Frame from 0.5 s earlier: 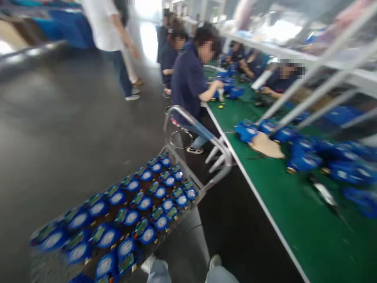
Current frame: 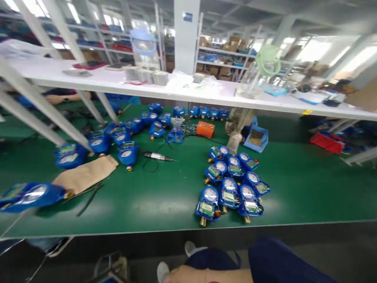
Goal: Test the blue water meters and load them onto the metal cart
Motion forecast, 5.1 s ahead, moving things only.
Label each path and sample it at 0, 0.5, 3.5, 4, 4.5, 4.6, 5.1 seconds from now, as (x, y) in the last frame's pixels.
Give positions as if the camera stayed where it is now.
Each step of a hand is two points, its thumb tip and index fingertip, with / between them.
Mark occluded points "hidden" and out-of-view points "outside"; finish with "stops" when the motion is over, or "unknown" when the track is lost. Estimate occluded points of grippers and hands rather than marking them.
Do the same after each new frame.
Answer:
blue water meter: (234, 166) (234, 166) (176, 185) stops
blue water meter: (250, 202) (250, 202) (250, 202) (250, 202) (253, 202) (249, 204) (252, 214)
right hand: outside (175, 250)/(174, 249) (280, 189)/(275, 191) unknown

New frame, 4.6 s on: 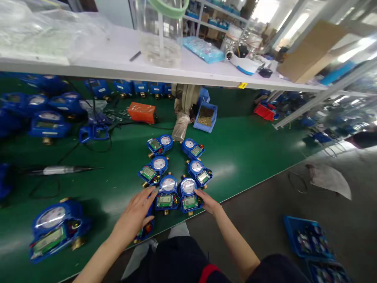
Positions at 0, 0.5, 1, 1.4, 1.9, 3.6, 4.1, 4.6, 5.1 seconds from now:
blue water meter: (58, 229) (58, 229) (58, 229) (58, 229) (58, 229) (20, 251) (40, 246) (58, 242) (65, 244)
blue water meter: (144, 222) (144, 222) (144, 222) (144, 222) (141, 214) hidden hidden hidden (166, 185)
blue water meter: (167, 194) (170, 190) (180, 164) (177, 157) stops
blue water meter: (190, 196) (192, 206) (191, 206) (189, 196) (190, 194) hidden hidden hidden (185, 187)
left hand: (149, 215)/(156, 195) (158, 203)/(171, 183) (172, 168)/(178, 159) (168, 168)/(168, 155) (139, 204)/(142, 206) (6, 261)/(20, 249) unknown
right hand: (194, 189)/(190, 190) (200, 200)/(196, 199) (199, 198)/(196, 199) (195, 189)/(193, 189) (197, 188)/(193, 188) unknown

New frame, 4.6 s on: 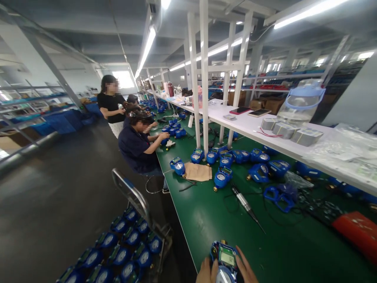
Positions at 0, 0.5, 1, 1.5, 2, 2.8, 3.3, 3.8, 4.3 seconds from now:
blue water meter: (224, 266) (223, 271) (223, 270) (223, 270) (222, 270) (222, 270) (221, 268) outside outside
left hand: (214, 260)/(214, 261) (216, 264)/(212, 261) (220, 273)/(211, 258) (219, 273)/(211, 259) (218, 273)/(211, 259) (217, 272)/(211, 260) (218, 272)/(214, 266) outside outside
right hand: (238, 251)/(234, 243) (237, 256)/(235, 248) (237, 250)/(231, 245) (233, 252)/(230, 245) (233, 252)/(230, 245) (232, 251)/(230, 244) (231, 251)/(230, 245) (224, 266)/(223, 258) (181, 273)/(181, 265)

